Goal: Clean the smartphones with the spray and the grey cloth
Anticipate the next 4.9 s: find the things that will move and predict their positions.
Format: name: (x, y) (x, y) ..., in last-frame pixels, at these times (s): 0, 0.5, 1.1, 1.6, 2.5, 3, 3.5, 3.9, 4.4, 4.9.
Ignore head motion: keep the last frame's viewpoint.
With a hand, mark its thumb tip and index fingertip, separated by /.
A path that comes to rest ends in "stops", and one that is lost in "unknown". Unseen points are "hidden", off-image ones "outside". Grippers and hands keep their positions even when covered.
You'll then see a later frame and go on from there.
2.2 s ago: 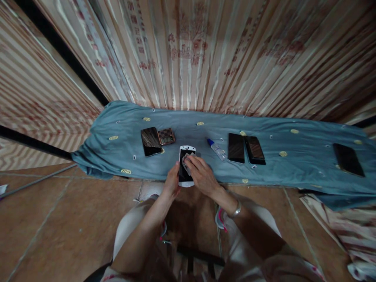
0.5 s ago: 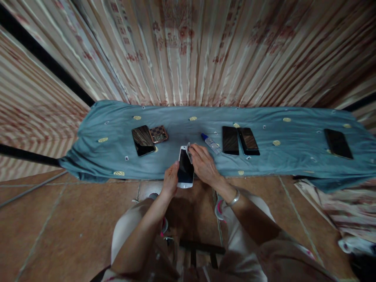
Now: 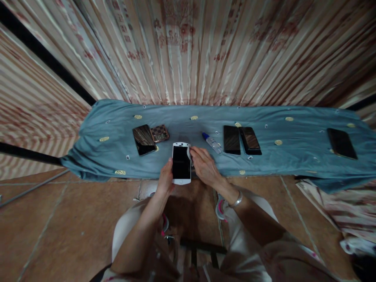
white smartphone: (182, 163) (183, 163) (175, 159) (172, 158) (180, 162) (180, 165) (186, 167) (183, 166) (176, 161) (171, 157)
grey cloth: (190, 154) (193, 155) (184, 165) (178, 170) (178, 165) (184, 158) (182, 153) (185, 153) (178, 162) (173, 170)
left hand: (173, 156)/(180, 158) (175, 156)/(181, 158) (166, 154)/(174, 156) (163, 155)/(170, 155) (173, 159)/(175, 161) (174, 160)/(178, 159) (180, 161)/(184, 159) (176, 160)/(182, 159) (168, 158)/(175, 158) (163, 154)/(170, 154)
right hand: (195, 158)/(186, 150) (197, 156)/(189, 150) (189, 168)/(180, 164) (182, 181)/(173, 175) (182, 177)/(168, 166) (182, 173)/(172, 161) (185, 165)/(175, 154) (189, 160)/(181, 148) (183, 172)/(174, 161) (179, 183)/(166, 175)

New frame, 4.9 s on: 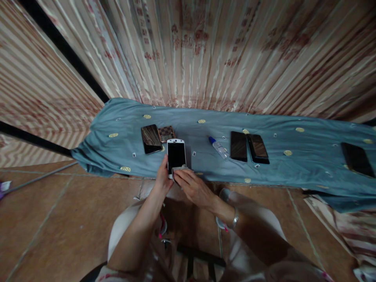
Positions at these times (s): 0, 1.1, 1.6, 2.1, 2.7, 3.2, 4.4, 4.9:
white smartphone: (177, 158) (186, 164) (187, 161) (194, 160) (226, 158) (244, 158) (238, 144) (237, 142)
grey cloth: (178, 171) (193, 155) (197, 157) (200, 181) (233, 182) (248, 177) (254, 168) (255, 166)
left hand: (168, 155)/(176, 155) (178, 158)/(187, 156) (178, 155)/(186, 156) (186, 153)/(194, 157) (216, 153)/(226, 158) (242, 170)/(239, 170) (242, 160)/(237, 150) (240, 160)/(233, 145)
right hand: (183, 184)/(171, 176) (197, 158)/(191, 150) (197, 158)/(192, 156) (200, 177)/(198, 177) (237, 176)/(232, 173) (250, 172)/(249, 172) (258, 167)/(254, 169) (261, 164)/(254, 164)

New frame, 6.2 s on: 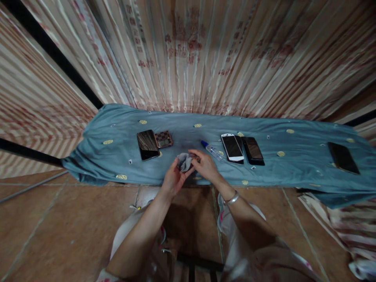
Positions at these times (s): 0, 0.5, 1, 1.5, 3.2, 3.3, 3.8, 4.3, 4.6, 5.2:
grey cloth: (184, 162) (185, 162) (185, 164) (186, 164) (188, 166) (188, 166) (189, 167) (188, 165) (184, 163) (177, 158)
clear spray bottle with blue top: (211, 150) (211, 149) (207, 163) (205, 168) hidden (198, 164) (214, 153) (208, 144) (196, 145) (194, 146)
left hand: (178, 158)/(184, 156) (184, 161)/(185, 156) (186, 166)/(184, 154) (188, 170)/(187, 158) (189, 172)/(188, 158) (189, 172)/(188, 158) (188, 173)/(187, 159) (187, 171)/(186, 157) (184, 170)/(182, 157) (177, 165)/(174, 152)
right hand: (193, 159)/(186, 152) (207, 149)/(209, 143) (209, 159)/(201, 148) (199, 167)/(195, 151) (199, 167)/(190, 157) (199, 167)/(190, 158) (207, 152)/(211, 138) (200, 143)/(201, 138) (189, 144)/(189, 138) (191, 146)/(180, 154)

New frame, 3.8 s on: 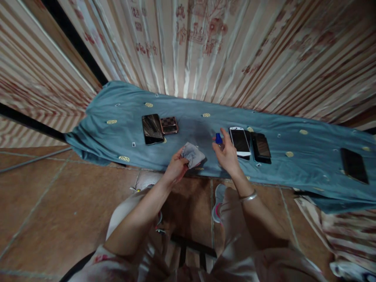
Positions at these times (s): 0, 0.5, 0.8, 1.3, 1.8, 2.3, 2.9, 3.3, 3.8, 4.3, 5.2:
grey cloth: (193, 156) (192, 154) (189, 152) (181, 145) (187, 149) (198, 149) (201, 150) (208, 144) (210, 145) (207, 146) (210, 140)
clear spray bottle with blue top: (220, 145) (214, 135) (201, 135) stops
brown checkered flip phone: (169, 125) (169, 125) (169, 125) (169, 125) (169, 125) (169, 125) (169, 126) (178, 138) (185, 149) (190, 155) (198, 157)
left hand: (192, 162)/(191, 148) (191, 159)/(191, 146) (188, 159)/(187, 145) (181, 153)/(179, 139) (188, 153)/(188, 142) unknown
right hand: (213, 143)/(220, 128) (207, 133)/(208, 128) (195, 133)/(194, 127) (198, 135)/(185, 141) (193, 147)/(192, 147) (207, 147)/(202, 145) (209, 147)/(205, 145) (216, 143)/(213, 139) (219, 142)/(216, 138) (215, 143)/(212, 139) (220, 139)/(217, 134)

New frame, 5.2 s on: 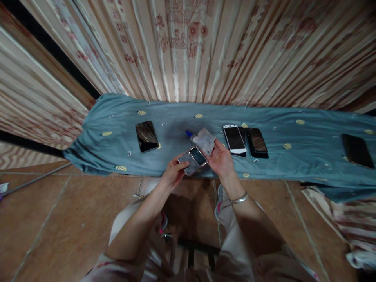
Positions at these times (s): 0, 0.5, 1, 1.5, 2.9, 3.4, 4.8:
grey cloth: (204, 141) (207, 139) (201, 140) (202, 138) (185, 152) (187, 159) (190, 156)
brown checkered flip phone: (193, 160) (198, 158) (191, 156) (186, 151) (188, 165) stops
left hand: (191, 161)/(190, 156) (183, 155)/(192, 153) (179, 148)/(192, 150) (185, 154)/(182, 147) (196, 164)/(191, 156) (200, 171)/(195, 163) (196, 175)/(186, 156)
right hand: (214, 140)/(209, 135) (216, 138)/(210, 133) (210, 139)/(205, 134) (211, 135)/(206, 130) (194, 156)/(186, 157) (194, 159)/(189, 158) (194, 158)/(190, 155)

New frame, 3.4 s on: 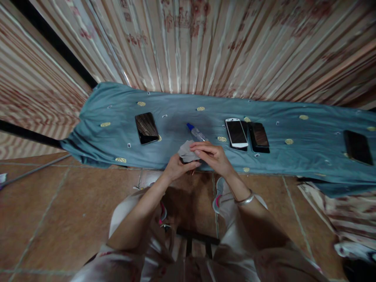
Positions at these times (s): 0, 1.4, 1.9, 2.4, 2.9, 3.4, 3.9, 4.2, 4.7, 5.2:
grey cloth: (188, 151) (191, 148) (190, 149) (191, 145) (188, 146) (183, 152) (182, 156) (183, 154) (189, 143) (191, 143)
brown checkered flip phone: (189, 162) (189, 160) (185, 158) (191, 163) (189, 163) (184, 158) (182, 151) (183, 150) (186, 154) (188, 157)
left hand: (201, 163)/(196, 156) (197, 168)/(187, 149) (197, 162)/(187, 149) (198, 158)/(191, 158) (193, 153)/(193, 160) (180, 142)/(187, 151) (174, 137)/(186, 146) (174, 137)/(187, 146) (177, 140)/(189, 143) (177, 141)/(194, 147)
right hand: (195, 151)/(190, 151) (196, 151)/(191, 148) (197, 153)/(190, 150) (198, 154)/(189, 148) (197, 156)/(187, 150) (191, 166)/(180, 160) (193, 169)/(182, 164) (194, 165)/(183, 156) (196, 154)/(190, 143) (198, 148)/(192, 140)

